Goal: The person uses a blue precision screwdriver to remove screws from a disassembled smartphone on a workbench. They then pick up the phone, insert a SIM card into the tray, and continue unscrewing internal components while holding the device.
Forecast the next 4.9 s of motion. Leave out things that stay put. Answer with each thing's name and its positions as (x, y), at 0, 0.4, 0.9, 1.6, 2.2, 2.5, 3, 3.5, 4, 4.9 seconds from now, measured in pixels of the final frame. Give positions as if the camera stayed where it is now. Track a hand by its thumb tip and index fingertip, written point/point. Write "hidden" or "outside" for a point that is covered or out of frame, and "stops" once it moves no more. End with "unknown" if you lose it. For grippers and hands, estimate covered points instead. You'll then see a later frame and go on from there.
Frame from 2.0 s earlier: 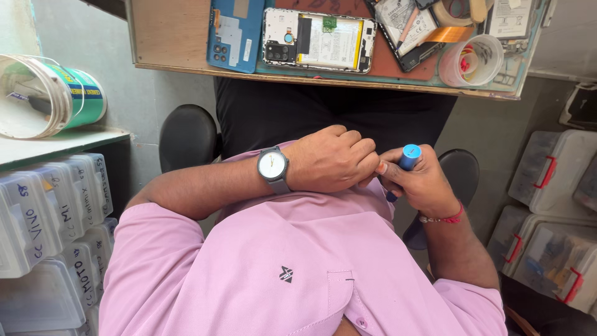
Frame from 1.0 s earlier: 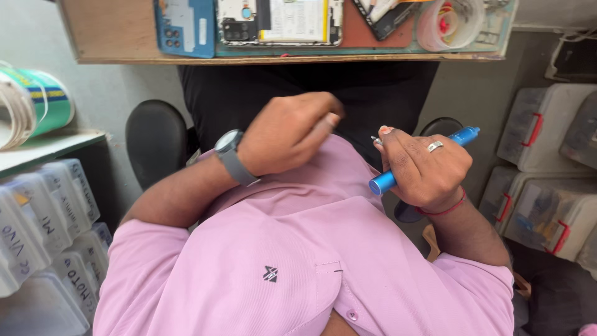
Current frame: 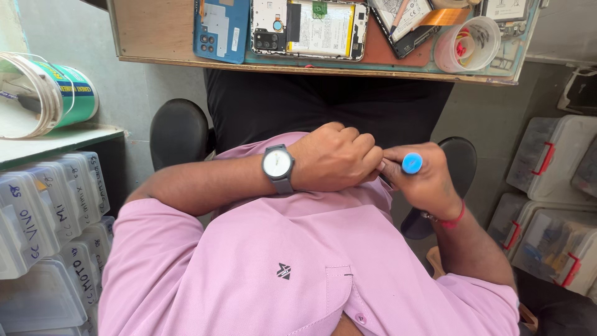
blue precision screwdriver: (409, 165) (414, 173) (441, 172) (484, 150) (490, 114) (468, 98) (422, 43) outside outside outside
small metal screwdriver bit: (389, 154) (391, 151) (394, 147) (372, 122) (367, 110) (351, 103) (304, 37) hidden hidden hidden
left hand: (374, 167)/(357, 159) (370, 163)/(356, 155) (366, 140)/(372, 136) (365, 121)/(370, 117) (352, 106)/(359, 108) (341, 100)/(348, 104) (293, 74)/(279, 36) (299, 58)/(268, 0) (300, 59)/(275, 12) (296, 62)/(270, 8)
right hand: (378, 164)/(374, 160) (374, 166)/(381, 147) (402, 144)/(407, 135) (452, 127)/(519, 117) (519, 106)/outside (481, 97)/(593, 101) (414, 43)/(535, 53) outside outside outside

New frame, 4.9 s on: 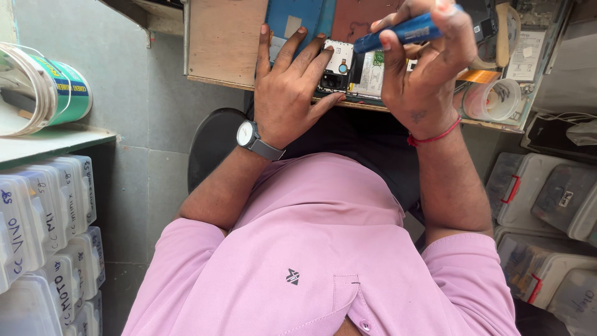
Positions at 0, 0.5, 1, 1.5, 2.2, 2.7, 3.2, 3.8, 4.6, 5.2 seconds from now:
blue precision screwdriver: (401, 35) (408, 28) (430, 26) (399, 28) (357, 17) (362, 16) (380, 16) (401, 30) (476, 41) (447, 52)
left hand: (341, 96)/(328, 47) (341, 95)/(326, 47) (340, 93)/(326, 53) (338, 93)/(325, 57) (337, 91)/(326, 55) (335, 92)/(324, 57) (335, 89)/(323, 54) (301, 45)/(301, 37) (340, 21)/(344, 22) outside
right hand: (384, 28)/(442, 5) (386, 30)/(446, 8) (419, 26)/(509, 7) (386, 22)/(466, 1) (349, 14)/outside (354, 16)/outside (369, 18)/outside (388, 30)/(463, 4) (465, 36)/(568, 37) (439, 49)/(531, 42)

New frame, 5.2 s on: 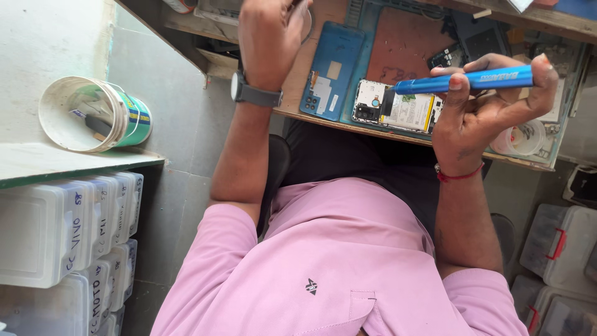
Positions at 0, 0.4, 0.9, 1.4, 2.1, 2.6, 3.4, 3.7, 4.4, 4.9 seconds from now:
blue precision screwdriver: (464, 81) (455, 80) (431, 83) (420, 86) (465, 93) (451, 96) (428, 78) (428, 78) (454, 97) (462, 113)
left hand: (310, 3)/(303, 1) (290, 69)/(290, 68) (338, 102)/(337, 91) (361, 116)/(365, 103) (301, 80)/(302, 67) (290, 72)/(285, 58) (372, 132)/(379, 108) (372, 129)/(378, 108) (373, 102)/(369, 97) (312, 73)/(310, 64)
right hand: (456, 79)/(536, 73) (446, 76)/(524, 70) (420, 81)/(485, 62) (409, 86)/(472, 69) (458, 89)/(546, 86) (445, 93)/(515, 85) (417, 71)/(467, 55) (415, 75)/(464, 57) (442, 97)/(533, 85) (447, 110)/(516, 106)

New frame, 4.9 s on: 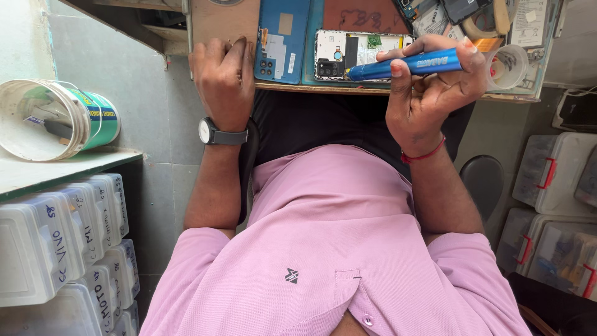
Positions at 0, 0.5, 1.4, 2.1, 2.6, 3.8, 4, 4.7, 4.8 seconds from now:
blue precision screwdriver: (407, 65) (374, 65) (368, 48) (411, 42) (383, 56) (349, 55) (346, 51) (385, 16) (394, 14)
left hand: (248, 48)/(244, 38) (262, 46)/(255, 30) (312, 73)/(319, 56) (315, 59)/(307, 52) (224, 29)/(229, 19) (319, 76)/(321, 61) (321, 75)/(321, 59) (318, 54)/(314, 45) (314, 47)/(306, 44)
right hand: (393, 64)/(459, 47) (363, 68)/(403, 48) (354, 64)/(388, 34) (403, 50)/(495, 27) (377, 62)/(441, 37) (326, 71)/(340, 38) (326, 69)/(339, 32) (372, 34)/outside (383, 30)/outside

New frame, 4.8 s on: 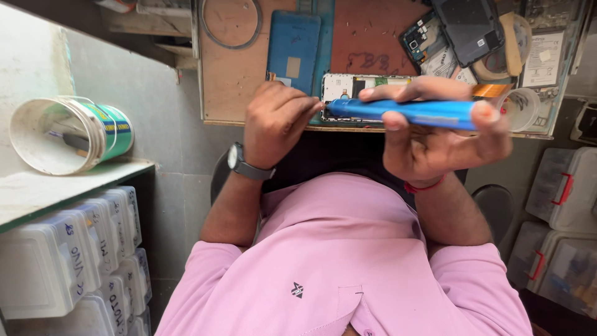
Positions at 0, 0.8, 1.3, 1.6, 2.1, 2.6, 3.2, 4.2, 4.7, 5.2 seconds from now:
blue precision screwdriver: (401, 113) (380, 129) (356, 129) (347, 132) (336, 124) (345, 110) (414, 114) (507, 129) (507, 128) (475, 120)
left hand: (322, 104)/(314, 103) (255, 80)/(252, 76) (307, 117)/(310, 86) (320, 129)/(326, 95) (321, 127)/(328, 95) (320, 120)/(328, 90) (319, 114)/(313, 108) (327, 114)/(329, 109) (278, 88)/(278, 87) (243, 83)/(246, 80)
right hand: (391, 118)/(475, 111) (373, 130)/(424, 127) (329, 132)/(346, 129) (326, 136)/(339, 131) (317, 136)/(321, 123) (326, 120)/(336, 103) (404, 113)/(488, 107) (494, 126)/(586, 136) (486, 125)/(573, 132) (451, 112)/(506, 116)

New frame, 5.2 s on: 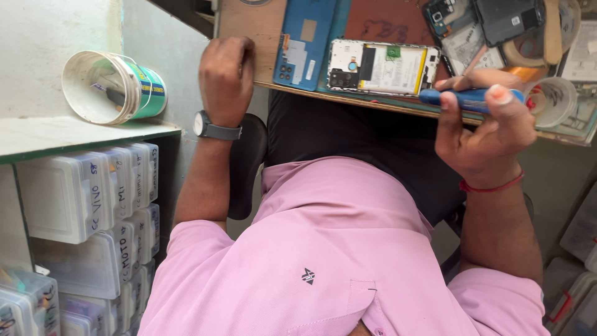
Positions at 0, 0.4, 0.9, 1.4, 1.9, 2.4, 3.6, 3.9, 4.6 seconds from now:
blue precision screwdriver: (465, 99) (480, 95) (492, 96) (532, 114) (515, 108) (495, 111) (495, 92) (516, 107) (518, 81)
opened smartphone with exposed white battery: (383, 69) (383, 69) (386, 64) (388, 70) (397, 67) (397, 67) (386, 69) (390, 71) (393, 69)
left hand: (248, 51)/(250, 48) (246, 54)/(252, 46) (403, 111)/(412, 91) (420, 104)/(420, 90) (277, 49)/(274, 44) (258, 45)/(258, 33) (403, 116)/(417, 94) (408, 116)/(413, 94) (278, 49)/(277, 41)
right hand: (445, 92)/(493, 92) (459, 90)/(513, 89) (470, 86)/(539, 84) (507, 111)/outside (496, 105)/(589, 110) (473, 103)/(542, 109) (472, 86)/(547, 80) (494, 94)/(596, 100) (503, 72)/outside

